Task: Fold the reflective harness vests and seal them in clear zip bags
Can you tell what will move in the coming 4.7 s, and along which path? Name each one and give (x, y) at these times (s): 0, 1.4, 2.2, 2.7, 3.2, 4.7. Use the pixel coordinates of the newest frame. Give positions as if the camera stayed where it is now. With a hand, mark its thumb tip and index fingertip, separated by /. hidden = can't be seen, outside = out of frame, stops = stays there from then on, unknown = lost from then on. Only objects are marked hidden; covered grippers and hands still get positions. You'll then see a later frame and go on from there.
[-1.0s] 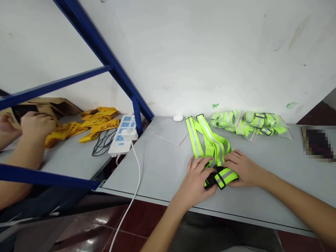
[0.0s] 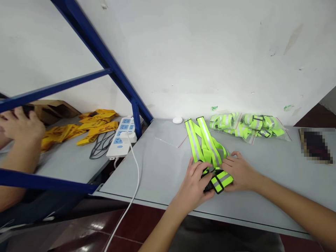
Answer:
neon green reflective harness vest: (211, 161) (212, 157) (212, 154) (213, 163) (212, 161) (211, 163)
left hand: (213, 185)/(214, 176) (210, 183)/(209, 176) (187, 168)/(190, 163) (215, 173)/(213, 180) (222, 176)/(214, 179) (210, 186)/(212, 164)
right hand: (221, 184)/(222, 173) (231, 172)/(230, 161) (236, 150)/(235, 139) (234, 159)/(224, 150) (227, 164)/(218, 161) (216, 188)/(211, 184)

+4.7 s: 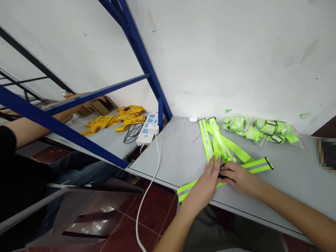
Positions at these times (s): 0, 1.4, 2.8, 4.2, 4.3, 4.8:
neon green reflective harness vest: (219, 157) (226, 151) (233, 164) (224, 153) stops
left hand: (217, 178)/(220, 158) (219, 168)/(217, 160) (194, 172)/(194, 161) (247, 174)/(244, 163) (242, 171)/(243, 161) (234, 166)/(237, 164)
right hand: (222, 179)/(218, 176) (235, 163)/(236, 162) (296, 178)/(291, 178) (258, 180)/(249, 170) (260, 183)/(251, 172) (240, 175)/(233, 170)

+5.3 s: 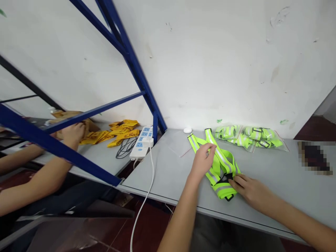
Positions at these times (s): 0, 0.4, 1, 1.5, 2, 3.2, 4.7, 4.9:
neon green reflective harness vest: (220, 169) (229, 171) (227, 172) (225, 165) (225, 165) (219, 177) (216, 168) (216, 172)
left hand: (216, 149)/(220, 148) (222, 145)/(223, 142) (215, 163)/(221, 153) (240, 202)/(239, 178) (228, 197)/(236, 179) (228, 208)/(227, 198) (214, 172)/(214, 164) (210, 166)/(209, 156)
right hand: (242, 188)/(228, 182) (266, 193)/(248, 186) (255, 194)/(240, 186) (245, 186)/(235, 180) (247, 185)/(233, 179) (242, 196)/(238, 196) (218, 192)/(224, 179) (218, 197)/(223, 182)

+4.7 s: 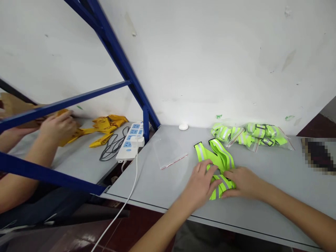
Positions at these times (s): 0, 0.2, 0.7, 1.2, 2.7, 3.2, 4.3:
neon green reflective harness vest: (218, 172) (218, 175) (219, 171) (219, 177) (222, 174) (227, 166) (226, 168)
left hand: (217, 178)/(216, 167) (211, 169)/(209, 157) (221, 185)/(220, 169) (223, 196)/(221, 183) (217, 171)/(217, 168) (217, 171)/(219, 176) (222, 163)/(227, 164)
right hand: (222, 199)/(227, 183) (222, 205)/(226, 186) (218, 183)/(221, 183) (235, 200)/(230, 179) (225, 181)/(226, 178) (230, 169)/(232, 169) (224, 173)/(227, 168)

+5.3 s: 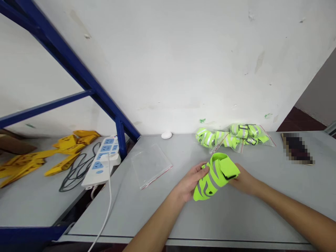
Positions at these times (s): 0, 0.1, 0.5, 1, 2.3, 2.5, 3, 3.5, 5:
neon green reflective harness vest: (216, 176) (218, 181) (224, 185) (223, 179) (212, 169) (213, 170) (211, 162) (217, 172) (212, 196)
clear zip bag with red seal: (151, 165) (151, 165) (151, 165) (151, 165) (151, 165) (151, 165) (151, 165) (151, 165) (184, 183)
left hand: (210, 167)/(214, 166) (214, 174)/(217, 170) (220, 182)/(218, 168) (218, 173)/(217, 166) (207, 162)/(206, 155) (207, 162)/(207, 156) (205, 158)/(201, 153) (214, 168)/(214, 160) (202, 179)/(207, 171)
right hand: (219, 178)/(219, 182) (221, 175)/(218, 176) (225, 171)/(220, 166) (224, 162)/(221, 158) (224, 170)/(228, 158) (226, 169)/(231, 163) (228, 162)/(232, 154) (212, 174)/(214, 161) (220, 204)/(212, 201)

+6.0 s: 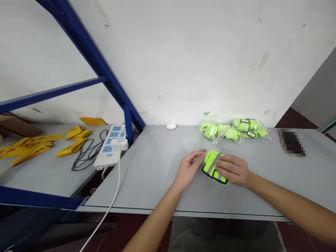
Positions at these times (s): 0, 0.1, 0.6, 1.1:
neon green reflective harness vest: (216, 168) (216, 163) (218, 161) (224, 156)
clear zip bag with red seal: (194, 160) (194, 156) (202, 145) (204, 145)
left hand: (203, 155)/(206, 153) (203, 154)/(205, 153) (213, 159)/(217, 161) (214, 159)/(215, 158)
right hand: (220, 169)/(215, 172) (221, 166)/(215, 169) (223, 162)/(216, 162) (229, 157)/(223, 153)

